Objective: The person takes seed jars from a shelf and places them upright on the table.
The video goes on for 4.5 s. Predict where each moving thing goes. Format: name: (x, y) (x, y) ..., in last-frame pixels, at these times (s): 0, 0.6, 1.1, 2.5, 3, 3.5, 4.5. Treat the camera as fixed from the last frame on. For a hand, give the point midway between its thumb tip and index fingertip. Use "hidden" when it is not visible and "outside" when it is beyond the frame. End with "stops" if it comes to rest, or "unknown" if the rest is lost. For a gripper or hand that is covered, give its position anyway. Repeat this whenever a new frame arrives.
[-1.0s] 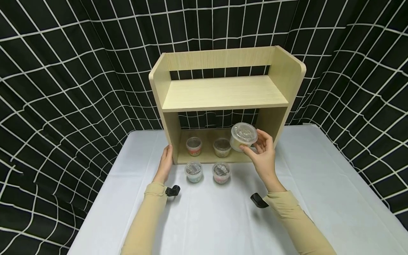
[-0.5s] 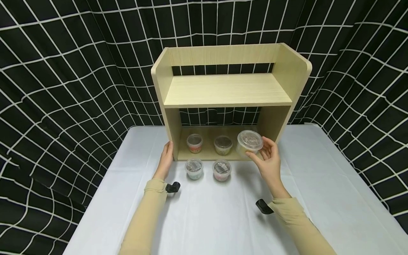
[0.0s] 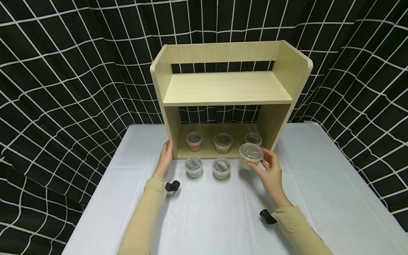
wide clear jar of pale seeds: (251, 156) (251, 162) (250, 164) (250, 168) stops
right hand: (261, 157) (260, 162) (259, 164) (259, 170) (259, 172) (260, 171) (268, 151)

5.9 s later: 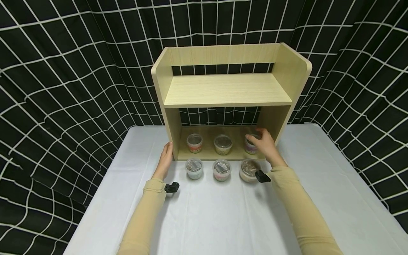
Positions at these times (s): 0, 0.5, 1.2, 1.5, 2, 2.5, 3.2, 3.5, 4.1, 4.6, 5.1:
small clear seed jar with purple label: (252, 145) (252, 145) (252, 144) (252, 144) (252, 144) (253, 144) (249, 135) (248, 135) (243, 133) (234, 146) (218, 159)
right hand: (256, 132) (257, 132) (259, 139) (259, 140) (260, 141) (259, 143) (253, 134) (253, 133) (249, 131) (239, 143) (223, 158)

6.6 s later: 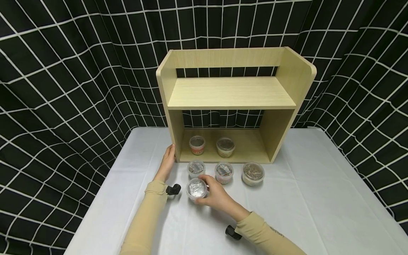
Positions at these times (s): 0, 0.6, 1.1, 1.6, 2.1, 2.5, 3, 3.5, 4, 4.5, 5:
right hand: (201, 189) (199, 190) (199, 190) (200, 189) (211, 170) (220, 156) (229, 143) (230, 139) (231, 139) (231, 141) (230, 144)

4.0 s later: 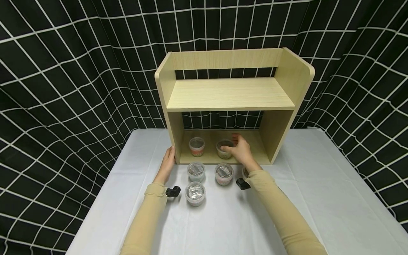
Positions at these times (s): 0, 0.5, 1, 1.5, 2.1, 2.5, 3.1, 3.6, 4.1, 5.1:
wide clear jar of yellowish seeds: (225, 149) (225, 148) (225, 149) (225, 148) (224, 148) (225, 148) (230, 141) (226, 142) (224, 148) (225, 177)
right hand: (231, 140) (231, 142) (230, 145) (230, 145) (230, 147) (229, 149) (233, 141) (233, 140) (232, 147) (232, 175)

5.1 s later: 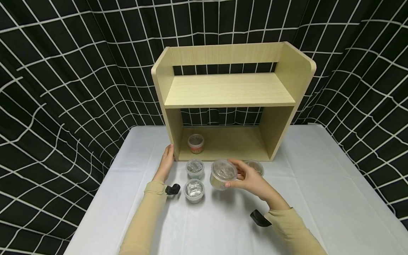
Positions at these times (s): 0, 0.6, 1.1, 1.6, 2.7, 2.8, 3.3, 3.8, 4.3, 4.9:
wide clear jar of yellowish seeds: (223, 174) (224, 188) (224, 191) stops
right hand: (230, 172) (231, 186) (231, 189) (230, 191) (231, 191) (232, 192) (232, 192) (234, 184) (234, 155) (221, 136)

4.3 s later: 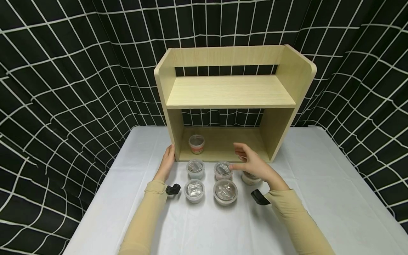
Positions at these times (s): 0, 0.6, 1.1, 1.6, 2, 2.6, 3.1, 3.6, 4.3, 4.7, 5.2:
small clear seed jar with red label: (197, 145) (197, 145) (197, 145) (197, 145) (196, 144) (196, 145) (196, 144) (196, 145) (197, 144) (203, 141) (205, 141)
right hand: (235, 156) (221, 136) (212, 134) (205, 134) (203, 141) (202, 145) (201, 144) (200, 143) (201, 143) (206, 139) (208, 140)

